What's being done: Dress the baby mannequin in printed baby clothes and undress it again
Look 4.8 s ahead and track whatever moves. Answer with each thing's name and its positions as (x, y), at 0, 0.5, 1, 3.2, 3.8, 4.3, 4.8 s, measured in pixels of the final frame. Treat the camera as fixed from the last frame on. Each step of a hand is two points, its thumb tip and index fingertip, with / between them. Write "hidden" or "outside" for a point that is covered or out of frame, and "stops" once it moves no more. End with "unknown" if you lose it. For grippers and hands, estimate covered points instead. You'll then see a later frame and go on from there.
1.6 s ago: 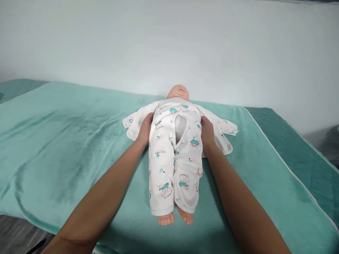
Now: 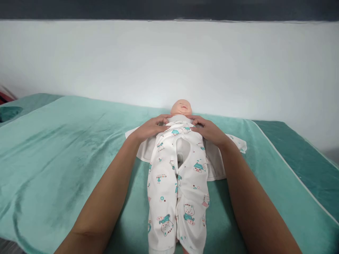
baby mannequin: (179, 148) (180, 141) (180, 144) (181, 145) (181, 144) (179, 142) (178, 148)
white printed baby pants: (178, 180) (179, 174) (176, 166) (182, 158) (181, 161) (179, 157) (176, 151)
left hand: (170, 127)/(169, 128) (169, 115)/(166, 117) unknown
right hand: (190, 127)/(194, 129) (190, 116)/(194, 120) (191, 124)/(183, 119) (193, 137)/(192, 136) (193, 135)/(190, 137) (193, 135)/(192, 137) (196, 151)/(194, 135)

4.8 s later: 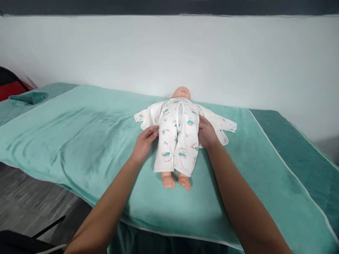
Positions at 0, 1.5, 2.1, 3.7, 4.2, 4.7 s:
white printed baby pants: (178, 136) (179, 139) (176, 139) (177, 145) (177, 145) (178, 148)
left hand: (160, 133)/(161, 128) (172, 172)/(177, 167) (177, 170)/(180, 171) unknown
right hand: (194, 126)/(193, 114) (193, 174)/(191, 166) (194, 179)/(193, 186) unknown

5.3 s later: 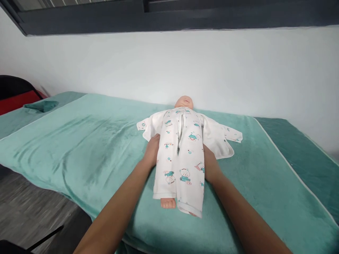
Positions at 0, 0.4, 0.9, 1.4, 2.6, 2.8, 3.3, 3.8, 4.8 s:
white printed baby pants: (180, 157) (180, 160) (178, 165) stops
white printed baby shirt: (209, 133) (209, 133) (209, 136) (208, 133) (191, 129) (190, 129) (189, 129) (186, 133) (183, 134)
right hand: (191, 153)/(187, 150) (194, 159)/(188, 160) (218, 143)/(219, 141) (216, 127)/(221, 129) (192, 146)/(194, 150) (184, 147)/(186, 152) (185, 149)/(188, 160) (184, 111)/(182, 108) (175, 115)/(174, 117)

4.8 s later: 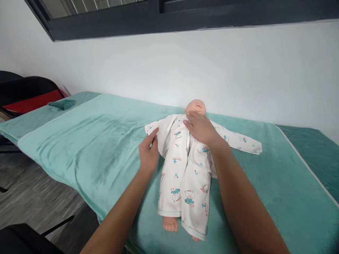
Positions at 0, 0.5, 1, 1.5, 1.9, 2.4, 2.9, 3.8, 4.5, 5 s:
left hand: (156, 137)/(159, 128) (188, 155)/(201, 155) (170, 151)/(175, 151) (174, 152)/(176, 156) (179, 122)/(182, 123) (196, 114)/(196, 116) (192, 111)/(193, 112) (195, 112)/(194, 112) (192, 117)/(192, 110) (190, 117)/(195, 117)
right hand: (185, 120)/(184, 122) (192, 114)/(188, 109) (190, 116)/(187, 112) (194, 112)/(188, 116) (204, 110)/(201, 115) (199, 118)/(204, 121) (198, 111)/(196, 114) (194, 117)/(195, 114) (192, 119)/(194, 112) (191, 128)/(196, 122)

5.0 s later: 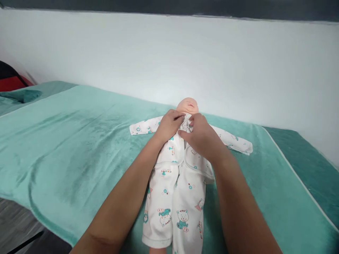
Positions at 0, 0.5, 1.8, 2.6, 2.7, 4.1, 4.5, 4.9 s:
left hand: (182, 117)/(188, 118) (181, 122)/(183, 124) (185, 124)/(185, 127) (186, 124)/(186, 124) (187, 124)/(186, 124) (183, 132)/(183, 134) (183, 143)/(181, 144) (187, 141)/(185, 140)
right hand: (183, 130)/(189, 124) (194, 141)/(198, 141) (187, 131)/(192, 135) (188, 129)/(189, 128) (187, 130)/(189, 129) (187, 146)/(194, 151) (185, 135)/(195, 150) (187, 134)/(191, 148)

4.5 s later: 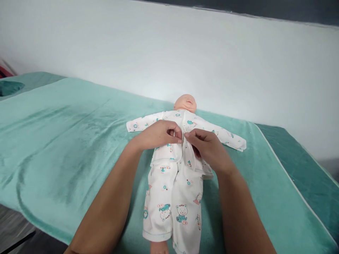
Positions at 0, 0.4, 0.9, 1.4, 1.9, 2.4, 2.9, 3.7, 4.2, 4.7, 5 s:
left hand: (183, 140)/(180, 141) (188, 138)/(185, 137) (186, 140)/(182, 138) (186, 143)/(182, 138) (177, 144)/(182, 137) (177, 144)/(183, 139) (174, 122)/(175, 122) (142, 130)/(143, 118) (131, 126)/(130, 117) (118, 116)/(120, 112) (127, 116)/(127, 115)
right hand: (185, 132)/(194, 146) (187, 131)/(191, 145) (187, 132)/(187, 145) (185, 139)/(186, 140) (185, 138)/(186, 137) (186, 141)/(184, 136) (197, 131)/(195, 128) (181, 154)/(173, 139) (241, 146)/(246, 143) (242, 144)/(243, 138) (239, 145)/(244, 133)

